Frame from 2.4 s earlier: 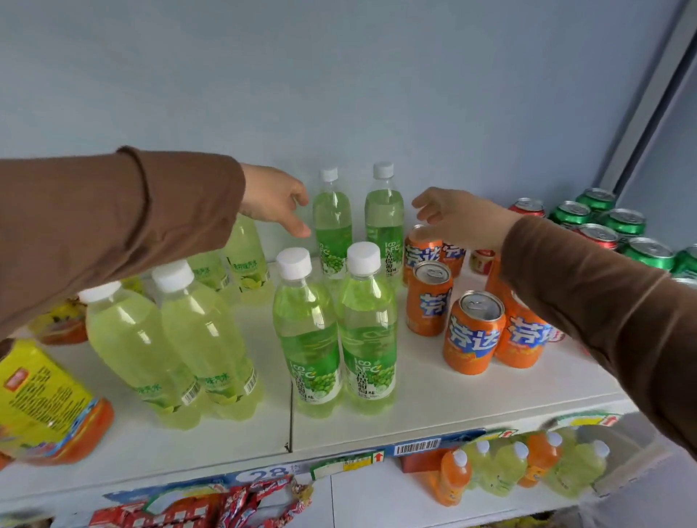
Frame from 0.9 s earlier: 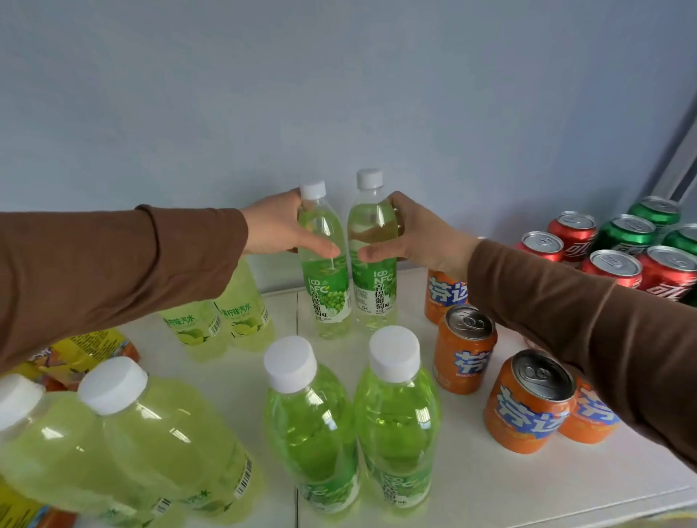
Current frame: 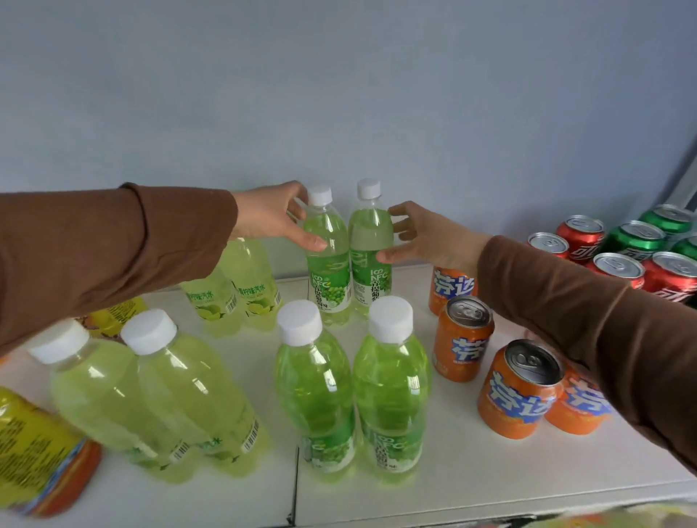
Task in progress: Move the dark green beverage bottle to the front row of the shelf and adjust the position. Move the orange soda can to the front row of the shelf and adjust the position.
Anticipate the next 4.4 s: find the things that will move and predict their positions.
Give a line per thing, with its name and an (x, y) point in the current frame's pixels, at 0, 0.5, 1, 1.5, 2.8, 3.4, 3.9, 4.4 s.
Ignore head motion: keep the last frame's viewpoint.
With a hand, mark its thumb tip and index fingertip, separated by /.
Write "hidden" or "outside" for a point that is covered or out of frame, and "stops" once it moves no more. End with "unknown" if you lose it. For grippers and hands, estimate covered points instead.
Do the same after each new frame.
orange Fanta can: (518, 390) (518, 390) (518, 390) (518, 390) (518, 390) (518, 392) (521, 415) (507, 424)
orange Fanta can: (580, 400) (580, 400) (580, 400) (580, 400) (580, 400) (583, 381) (600, 398) (569, 410)
left hand: (332, 254)/(316, 208) (329, 254)/(317, 177) outside/(533, 379) outside/(515, 482) (545, 489)/(495, 423) (557, 394)/(524, 356) (561, 360)/(530, 371) (544, 414)/(508, 383)
right hand: (377, 261)/(387, 216) (456, 262)/(456, 211) outside/(691, 367) outside/(603, 480) (638, 471)/(642, 415) (564, 427)/(580, 376) (607, 416)/(573, 393) (575, 462)/(568, 396)

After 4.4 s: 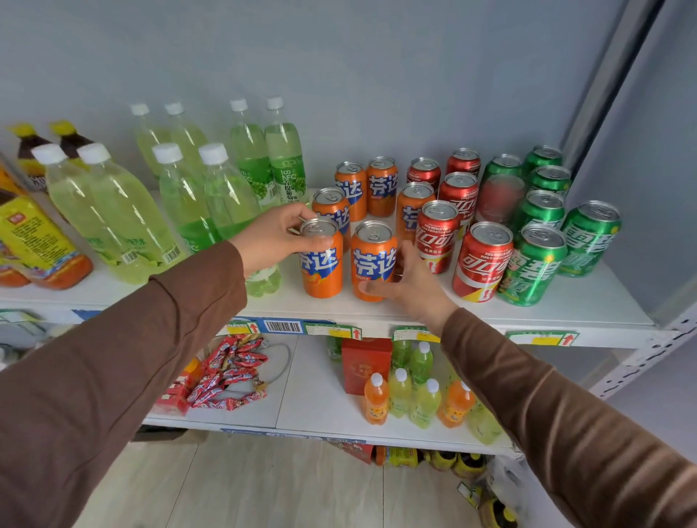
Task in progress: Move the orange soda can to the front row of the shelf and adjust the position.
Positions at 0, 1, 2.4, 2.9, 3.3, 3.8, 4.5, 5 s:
orange Fanta can: (372, 261) (357, 261) stops
orange Fanta can: (331, 210) (331, 210) (327, 200) (315, 173) (312, 201) (318, 214) stops
orange Fanta can: (414, 210) (414, 210) (402, 175) (370, 158) (362, 203) (358, 218) stops
orange Fanta can: (351, 189) (351, 189) (351, 189) (351, 189) (351, 189) (351, 189) (348, 185) (342, 166)
orange Fanta can: (381, 186) (381, 186) (381, 186) (381, 186) (381, 186) (381, 186) (379, 182) (381, 164)
left hand: (330, 244)/(323, 231) (315, 174)/(331, 149) (324, 207)/(342, 188) (318, 164)/(332, 158) (310, 202)/(328, 192) (312, 222)/(336, 203) (351, 186)/(358, 166) (352, 149)/(356, 158)
right hand: (362, 288)/(382, 258) (373, 206)/(376, 184) (389, 164)/(403, 150) (363, 121)/(371, 134) (347, 193)/(358, 176) (342, 213)/(353, 189) (367, 173)/(376, 146) (371, 138)/(377, 135)

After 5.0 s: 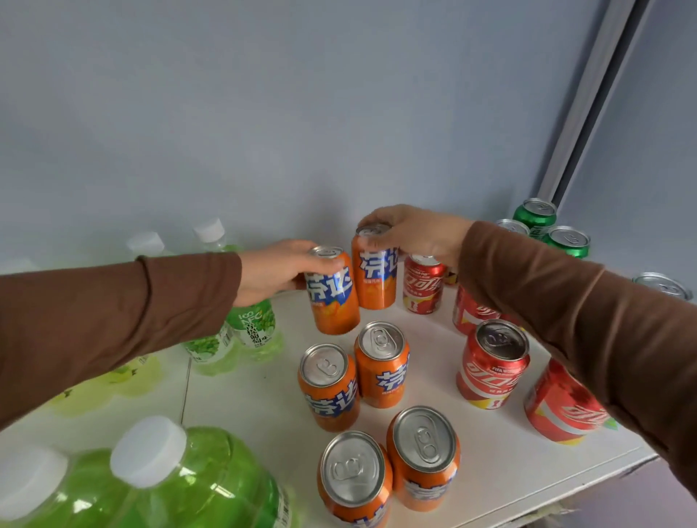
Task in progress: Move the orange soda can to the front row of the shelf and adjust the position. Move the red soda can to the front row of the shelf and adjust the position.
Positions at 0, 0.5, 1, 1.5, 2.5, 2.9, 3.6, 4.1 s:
orange Fanta can: (331, 290) (321, 292) (317, 309) (321, 304) stops
orange Fanta can: (375, 268) (367, 271) (356, 295) (368, 298) stops
left hand: (342, 267)/(342, 269) (337, 281)/(335, 281) (329, 310)/(322, 295) (324, 292)/(315, 241) outside/(542, 496) outside/(490, 490) outside/(494, 483) (555, 418)/(535, 361)
right hand: (359, 242)/(358, 231) (352, 250)/(352, 236) (343, 292)/(342, 262) (362, 272)/(358, 236) outside/(618, 480) (573, 514)/(557, 465) (619, 505)/(598, 452) (598, 472)/(588, 391)

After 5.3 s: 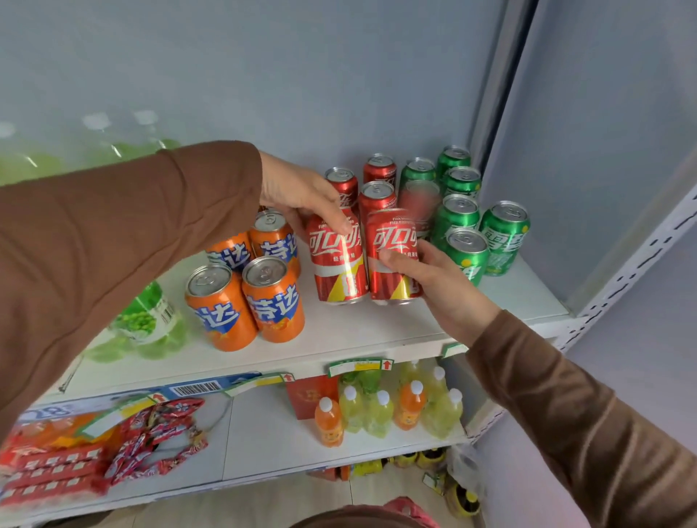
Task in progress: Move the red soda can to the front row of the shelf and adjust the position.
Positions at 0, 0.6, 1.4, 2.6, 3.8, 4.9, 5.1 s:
red Coca-Cola can: (337, 258) (338, 295) stops
red Coca-Cola can: (393, 256) (386, 285) stops
red Coca-Cola can: (377, 199) (377, 199) (377, 211) (333, 195) (337, 224) stops
red Coca-Cola can: (418, 201) (418, 201) (416, 212) (383, 200) (378, 224) stops
red Coca-Cola can: (341, 188) (341, 188) (341, 188) (341, 188) (341, 188) (329, 130) (328, 152)
red Coca-Cola can with checkered band: (379, 170) (379, 170) (379, 170) (379, 170) (379, 170) (375, 139) (371, 158)
left hand: (346, 256)/(335, 233) (348, 304)/(345, 260) (374, 198)/(375, 165) (336, 177)/(342, 175) (344, 170)/(345, 143) (334, 100)/(333, 113) (335, 136)/(329, 134)
right hand: (379, 257)/(383, 246) (376, 313)/(388, 274) (418, 204)/(425, 169) (380, 176)/(367, 178) (376, 166)/(383, 139) (365, 104)/(362, 117) (361, 132)/(361, 136)

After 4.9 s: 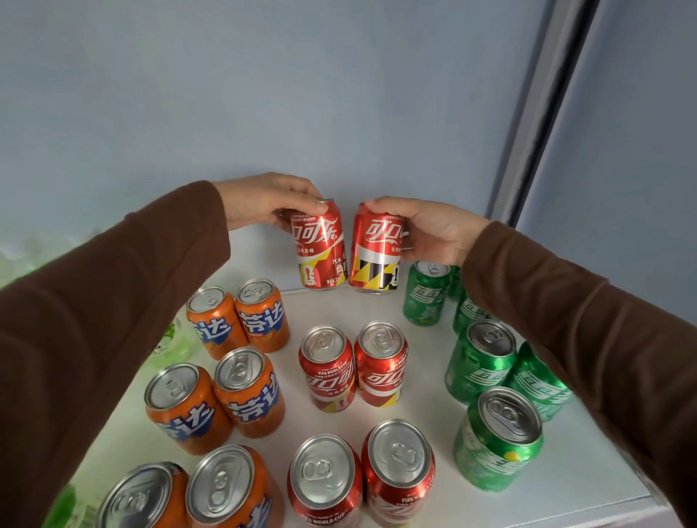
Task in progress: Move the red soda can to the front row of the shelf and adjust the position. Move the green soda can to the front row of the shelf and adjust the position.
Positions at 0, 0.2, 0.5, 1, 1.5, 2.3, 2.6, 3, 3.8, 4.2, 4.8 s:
red Coca-Cola can: (319, 245) (319, 264) (322, 290) (323, 297) (326, 290) stops
red Coca-Cola can with checkered band: (377, 247) (372, 265) (368, 289) (365, 292) (373, 293) stops
green Sprite can: (497, 439) (497, 439) (497, 439) (497, 439) (497, 439) (497, 439) (497, 439) (497, 439) (497, 439) (493, 437) (476, 426)
green Sprite can: (540, 384) (540, 384) (540, 384) (540, 384) (540, 384) (540, 384) (540, 384) (540, 384) (540, 384) (547, 379) (571, 404)
left hand: (325, 212)/(326, 214) (327, 245)/(321, 234) (334, 286)/(323, 267) (330, 297)/(324, 273) (350, 296)/(350, 246) outside outside/(484, 513) outside/(482, 512) (559, 520)/(525, 469) (532, 477)/(514, 392) (523, 397)/(495, 392)
right hand: (365, 210)/(360, 218) (359, 239)/(360, 236) (352, 282)/(357, 261) (348, 293)/(357, 262) (409, 297)/(404, 264) outside/(572, 500) outside/(559, 499) outside/(555, 497) (585, 462)/(602, 393) (536, 418)/(550, 352) (564, 405)/(538, 377)

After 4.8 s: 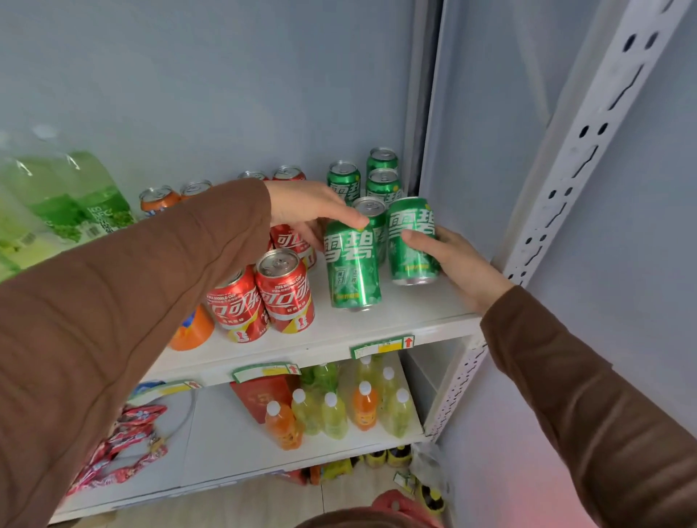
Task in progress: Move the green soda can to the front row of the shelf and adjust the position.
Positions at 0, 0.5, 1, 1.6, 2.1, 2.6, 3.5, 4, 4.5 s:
green Sprite can: (352, 265) (348, 281) stops
green Sprite can: (413, 241) (404, 270) (399, 274) stops
green Sprite can: (370, 218) (370, 218) (370, 218) (367, 227) (341, 201) (343, 223) (346, 230) stops
green Sprite can: (382, 186) (382, 186) (382, 186) (383, 191) (389, 192) (388, 215) (385, 226) stops
left hand: (366, 224)/(359, 234) (367, 270)/(343, 244) (364, 232)/(349, 218) (380, 227)/(371, 212) (356, 162)/(351, 182) (352, 216)/(350, 204) (353, 169)/(349, 144) (354, 171)/(344, 168) (349, 143)/(348, 158)
right hand: (400, 235)/(397, 229) (392, 293)/(401, 256) (444, 214)/(422, 212) (365, 208)/(384, 184) (379, 179)/(384, 179) (376, 224)/(387, 205) (384, 167)/(410, 151) (365, 178)/(382, 165) (372, 147)/(376, 150)

